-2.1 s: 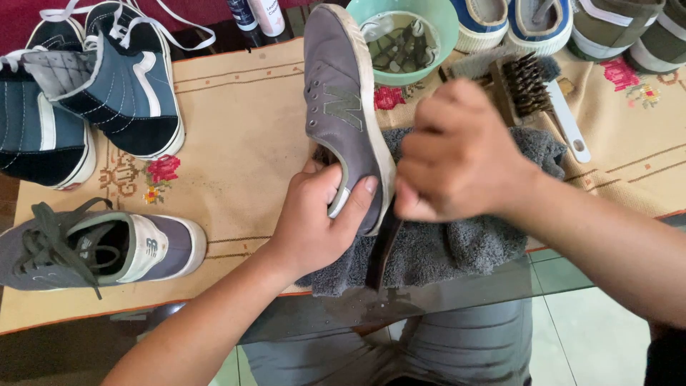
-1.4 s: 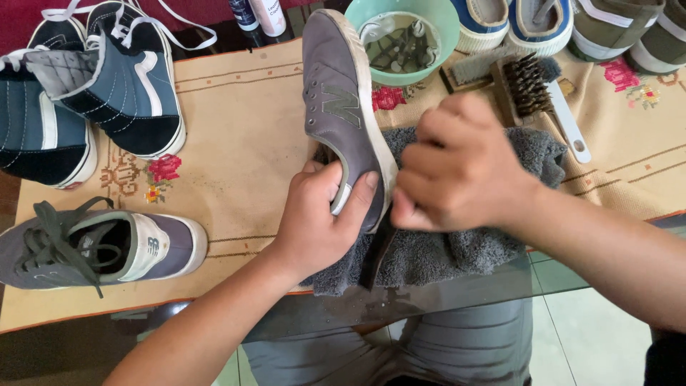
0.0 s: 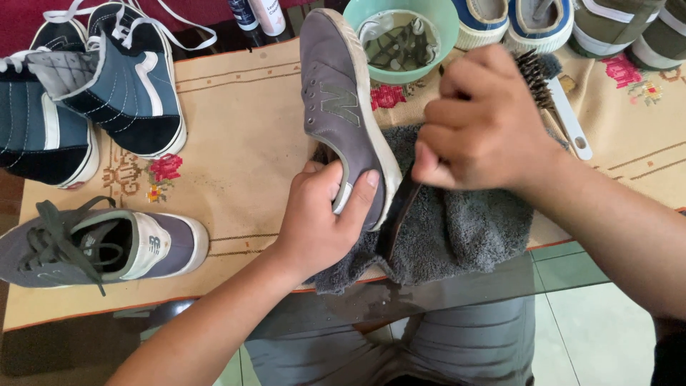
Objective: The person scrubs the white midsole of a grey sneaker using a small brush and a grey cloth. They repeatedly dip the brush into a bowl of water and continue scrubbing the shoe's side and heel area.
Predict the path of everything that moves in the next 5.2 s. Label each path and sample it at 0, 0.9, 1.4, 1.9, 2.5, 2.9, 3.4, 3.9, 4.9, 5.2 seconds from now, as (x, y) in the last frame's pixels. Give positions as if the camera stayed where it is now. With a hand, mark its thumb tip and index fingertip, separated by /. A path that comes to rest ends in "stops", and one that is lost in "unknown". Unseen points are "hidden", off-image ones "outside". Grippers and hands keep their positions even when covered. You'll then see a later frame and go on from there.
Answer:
grey sneaker without laces: (342, 113) (344, 111) (346, 110) (347, 110) (353, 109) (354, 109) (360, 110) (360, 113) stops
long black-handled brush: (414, 188) (415, 177) (401, 222) (409, 181) (407, 185) (407, 191) (406, 215) (416, 165) (417, 171) (433, 185)
left hand: (372, 178)/(349, 200) (375, 180)/(352, 200) (377, 183)/(347, 205) (380, 186)/(347, 209) (381, 191)/(342, 213) (382, 190)/(350, 213) (386, 196)/(358, 212) (385, 194)/(358, 210) (381, 204)/(349, 218) (381, 203)/(355, 215)
right hand: (408, 138)/(454, 143) (410, 125)/(446, 133) (383, 188)/(419, 176) (398, 136)/(432, 139) (395, 138)/(432, 141) (392, 143)/(432, 146) (384, 175)/(426, 170) (410, 112)/(446, 120) (400, 123)/(431, 126) (420, 136)/(451, 139)

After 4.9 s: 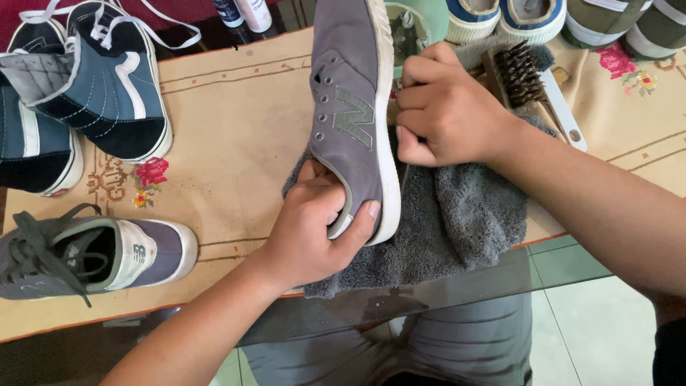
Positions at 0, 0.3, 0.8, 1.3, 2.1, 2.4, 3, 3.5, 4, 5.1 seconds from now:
grey sneaker without laces: (354, 116) (351, 116) (352, 117) (335, 110) (267, 100) (293, 110) (287, 122) (286, 134) (292, 141) (288, 132)
long black-handled brush: (408, 172) (424, 186) (400, 215) (433, 156) (458, 85) stops
dark grey cloth: (431, 212) (431, 212) (431, 212) (431, 212) (431, 212) (423, 216) (377, 214) (390, 216) (377, 207) (394, 235)
left hand: (372, 206)/(339, 222) (371, 206)/(345, 218) (374, 208)/(337, 225) (353, 192)/(325, 210) (298, 171)/(295, 181) (329, 179)/(325, 176) (330, 190)/(324, 209) (307, 186)/(312, 217) (282, 173)/(297, 184) (318, 201)/(321, 199)
right hand: (390, 123)/(422, 125) (410, 136)/(441, 138) (385, 171)/(417, 171) (423, 109)/(458, 118) (488, 171)/(496, 133) (469, 141)/(478, 127) (381, 233)/(372, 208) (367, 251)/(385, 243) (370, 249)/(392, 239) (399, 218)/(390, 170)

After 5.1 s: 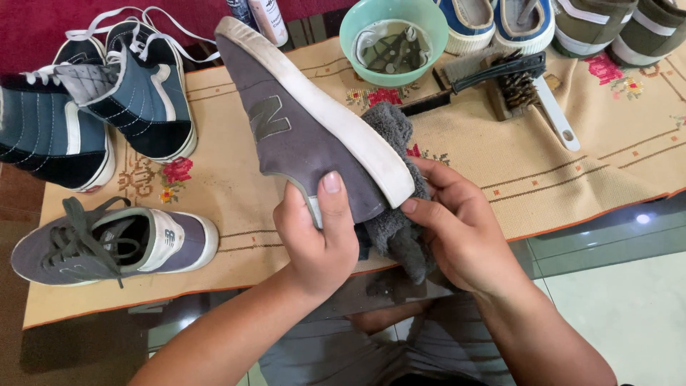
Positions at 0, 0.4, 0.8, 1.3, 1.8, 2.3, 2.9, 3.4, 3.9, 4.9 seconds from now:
grey sneaker without laces: (305, 123) (314, 116) (306, 119) (336, 104) (237, 86) (221, 68) (195, 89) (363, 115) (344, 176) (336, 156)
dark grey cloth: (399, 214) (407, 230) (411, 236) (416, 227) (421, 194) (419, 206) (409, 203) stops
left hand: (331, 183)/(333, 184) (362, 197)/(355, 189) (378, 195)/(356, 202) (398, 195)/(364, 221) (320, 171)/(297, 185) (296, 142)/(270, 168) (279, 134)/(242, 196) (393, 93)/(348, 129) (385, 115)/(365, 90) (364, 173)/(360, 87)
right hand: (404, 204)/(395, 162) (422, 196)/(400, 178) (412, 196)/(401, 183) (401, 196)/(412, 174) (505, 165)/(474, 137) (344, 166)/(350, 143) (328, 189)/(315, 50) (381, 185)/(377, 81) (419, 122)/(368, 127) (407, 95)/(397, 102)

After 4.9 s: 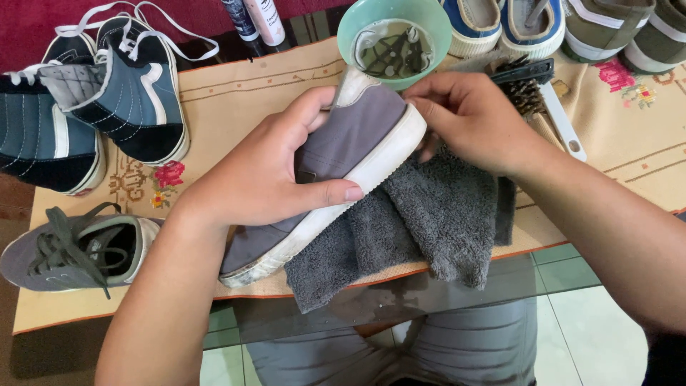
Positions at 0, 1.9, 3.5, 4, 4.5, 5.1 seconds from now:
grey sneaker without laces: (327, 172) (330, 209) (337, 208) stops
left hand: (357, 191)/(354, 98) (380, 205)/(365, 153) (380, 205)/(360, 154) (381, 205)/(362, 152) (379, 202)/(361, 148) (379, 199)/(366, 146)

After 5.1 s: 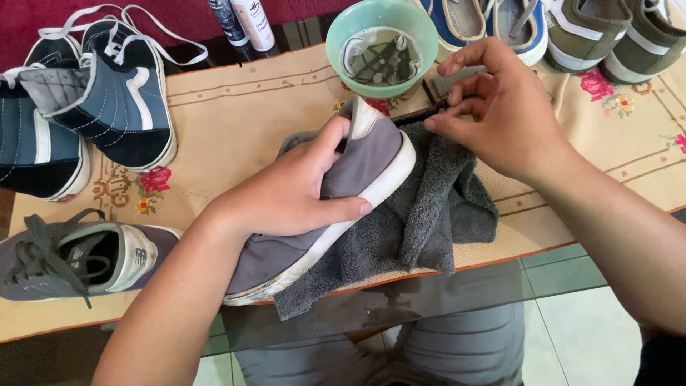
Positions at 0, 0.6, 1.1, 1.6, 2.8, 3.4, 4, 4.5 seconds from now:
grey sneaker without laces: (324, 209) (321, 205) (307, 193) (303, 191) (305, 206) stops
long black-handled brush: (439, 107) (448, 102) (470, 47) (452, 69) (426, 112) stops
wooden block brush with dark bristles: (487, 112) (487, 112) (487, 112) (487, 112) (362, 24) (357, 58) (352, 54) (345, 40)
left hand: (366, 206)/(353, 152) (367, 199)/(357, 142) (335, 195)/(340, 120) (326, 186)/(330, 117) (333, 180)/(338, 121) (336, 181)/(339, 121) (337, 181)/(337, 119) (341, 177)/(343, 125)
right hand: (429, 124)/(454, 75) (448, 104)/(449, 95) (488, 48)/(473, 31) (492, 65)/(503, 47) (386, 49)/(394, 14) (379, 72)/(353, 40) (384, 56)/(355, 30) (386, 44)/(370, 39)

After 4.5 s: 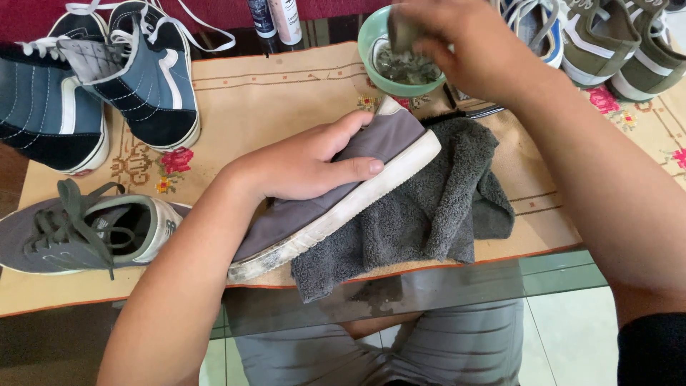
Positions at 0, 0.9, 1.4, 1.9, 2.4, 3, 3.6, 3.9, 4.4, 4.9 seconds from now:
grey sneaker without laces: (334, 197) (336, 182) (342, 187) (335, 190) (338, 192) (340, 189) stops
wooden block brush with dark bristles: (405, 30) (436, 19) (459, 92) (384, 228) (396, 193) (389, 208) (408, 163) (406, 154) (380, 234) (403, 159)
left hand: (377, 164)/(373, 117) (381, 130)/(380, 116) (389, 123)/(377, 120) (387, 122)/(360, 136) (382, 119)/(371, 130) (384, 117)/(375, 125) (388, 118)/(382, 124) (387, 118)/(379, 126) (387, 117)/(375, 130) (386, 115)/(379, 122)
right hand: (420, 44)/(407, 38) (441, 33)/outside (478, 106)/(473, 53) (387, 278)/(362, 228) (397, 243)/(373, 213) (389, 264)/(365, 233) (399, 194)/(392, 162) (402, 174)/(399, 144) (383, 293)/(360, 275) (395, 182)/(388, 157)

